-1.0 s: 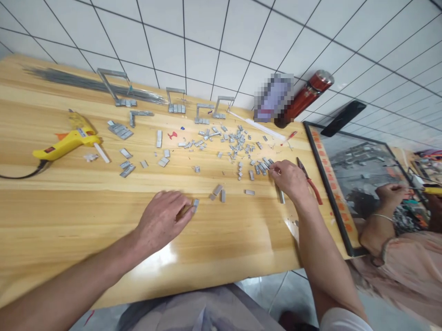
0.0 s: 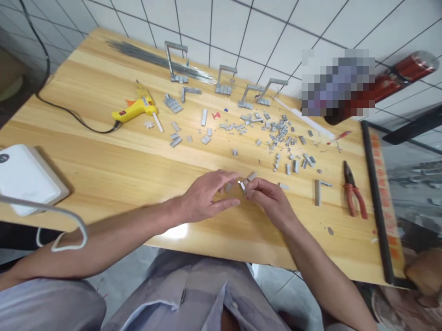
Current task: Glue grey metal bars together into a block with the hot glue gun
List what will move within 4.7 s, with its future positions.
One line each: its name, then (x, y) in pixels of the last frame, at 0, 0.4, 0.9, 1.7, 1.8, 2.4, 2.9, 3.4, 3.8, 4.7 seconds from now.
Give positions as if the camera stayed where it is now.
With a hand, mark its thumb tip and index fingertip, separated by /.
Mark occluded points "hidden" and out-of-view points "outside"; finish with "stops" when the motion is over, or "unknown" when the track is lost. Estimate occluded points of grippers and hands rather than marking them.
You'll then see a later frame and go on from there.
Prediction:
grey metal bar: (229, 188) (229, 188) (229, 188) (227, 182) (227, 182) (225, 184) (227, 183) (226, 185) (233, 178) (237, 181)
grey metal bar: (242, 186) (232, 184) (222, 180) (225, 182) (226, 183) (224, 183) (226, 183) (225, 185) (233, 178) (235, 180)
left hand: (237, 197)/(240, 177) (231, 179)/(231, 179) (218, 177)/(223, 173) (221, 187)/(231, 173) (221, 188)/(231, 173) (221, 186)/(226, 182) (221, 185)/(230, 177) (217, 181)/(228, 177) (230, 178)/(230, 173) (234, 179)/(233, 179)
right hand: (248, 190)/(251, 196) (273, 179)/(270, 183) (242, 188)/(241, 182) (230, 187)/(228, 182) (229, 187)/(228, 180) (229, 187)/(230, 182) (228, 186)/(233, 182) (232, 183)/(227, 178) (238, 180)/(237, 177) (239, 182)/(237, 178)

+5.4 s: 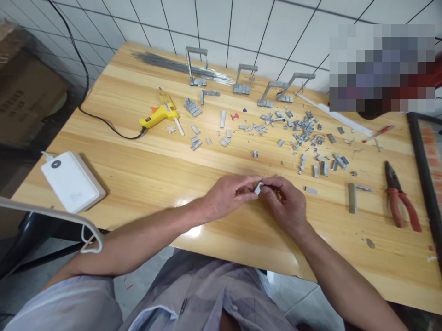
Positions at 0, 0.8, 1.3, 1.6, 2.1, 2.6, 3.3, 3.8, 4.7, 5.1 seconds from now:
yellow hot glue gun: (160, 115) (160, 115) (160, 115) (160, 115) (160, 115) (160, 115) (162, 101) (228, 148) (232, 170) (231, 171)
grey metal bar: (259, 188) (255, 188) (260, 188) (259, 186) (256, 188) (265, 183) (261, 181) (286, 171) (274, 175) (272, 176)
grey metal bar: (258, 188) (253, 187) (253, 187) (247, 189) stops
left hand: (257, 195)/(264, 178) (257, 189)/(256, 181) (252, 187)/(252, 183) (249, 181)/(250, 180) (258, 188)/(254, 186) (194, 120)/(198, 126) (153, 107)/(151, 93) (230, 157)/(220, 160) (234, 176)/(218, 181) (235, 177)/(216, 181)
right hand: (264, 187)/(261, 184) (257, 193)/(256, 183) (260, 192)/(262, 185) (259, 189)/(261, 182) (255, 193)/(256, 182) (264, 188)/(268, 178) (262, 186)/(263, 175) (282, 180)/(284, 161) (272, 181)/(272, 169) (271, 182)/(271, 169)

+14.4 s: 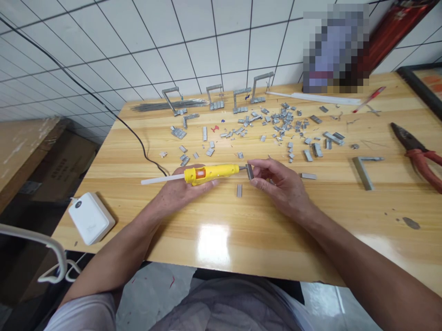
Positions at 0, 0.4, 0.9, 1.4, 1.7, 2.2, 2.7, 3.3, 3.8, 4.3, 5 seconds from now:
yellow hot glue gun: (211, 172) (211, 172) (210, 171) (210, 172) (211, 172) (152, 130) (145, 141) (143, 147) stops
grey metal bar: (250, 171) (250, 171) (250, 171) (249, 171) (250, 171) (247, 175) (242, 181) (244, 186) (242, 190) stops
left hand: (222, 181)/(214, 178) (220, 181)/(214, 181) (219, 180)/(211, 183) (221, 180)/(213, 182) (221, 180)/(214, 180) (160, 143)/(156, 138) (145, 149)/(143, 142) (205, 176)/(206, 163) (226, 193)/(230, 182) (224, 191)/(229, 184) (230, 190)/(236, 194)
right hand: (250, 179)/(246, 165) (251, 179)/(246, 165) (250, 179)/(246, 165) (250, 179)/(245, 165) (251, 179)/(245, 165) (248, 181)/(244, 168) (245, 187)/(239, 176) (247, 190)/(242, 182) (244, 194)/(240, 186) stops

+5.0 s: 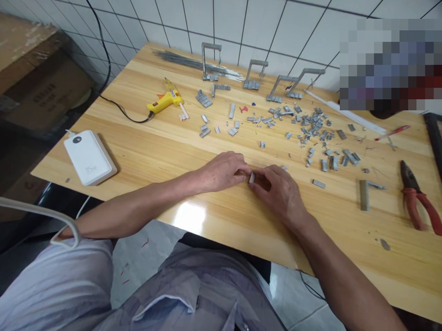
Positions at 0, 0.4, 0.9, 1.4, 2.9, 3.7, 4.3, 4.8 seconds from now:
grey metal bar: (252, 177) (252, 178) (252, 178) (261, 173) stops
grey metal bar: (251, 178) (251, 179) (251, 179) (260, 173) stops
left hand: (243, 175)/(248, 180) (245, 176)/(247, 180) (245, 175)/(247, 177) (264, 174)/(256, 171) (265, 183)/(256, 176) (265, 175)/(257, 172) (265, 181)/(257, 173) (265, 182)/(259, 170)
right hand: (254, 182)/(252, 176) (253, 182)/(251, 177) (254, 181)/(250, 176) (259, 181)/(260, 168) (259, 184)/(259, 168) (258, 185)/(261, 169) (259, 184)/(266, 169) (260, 182)/(260, 171)

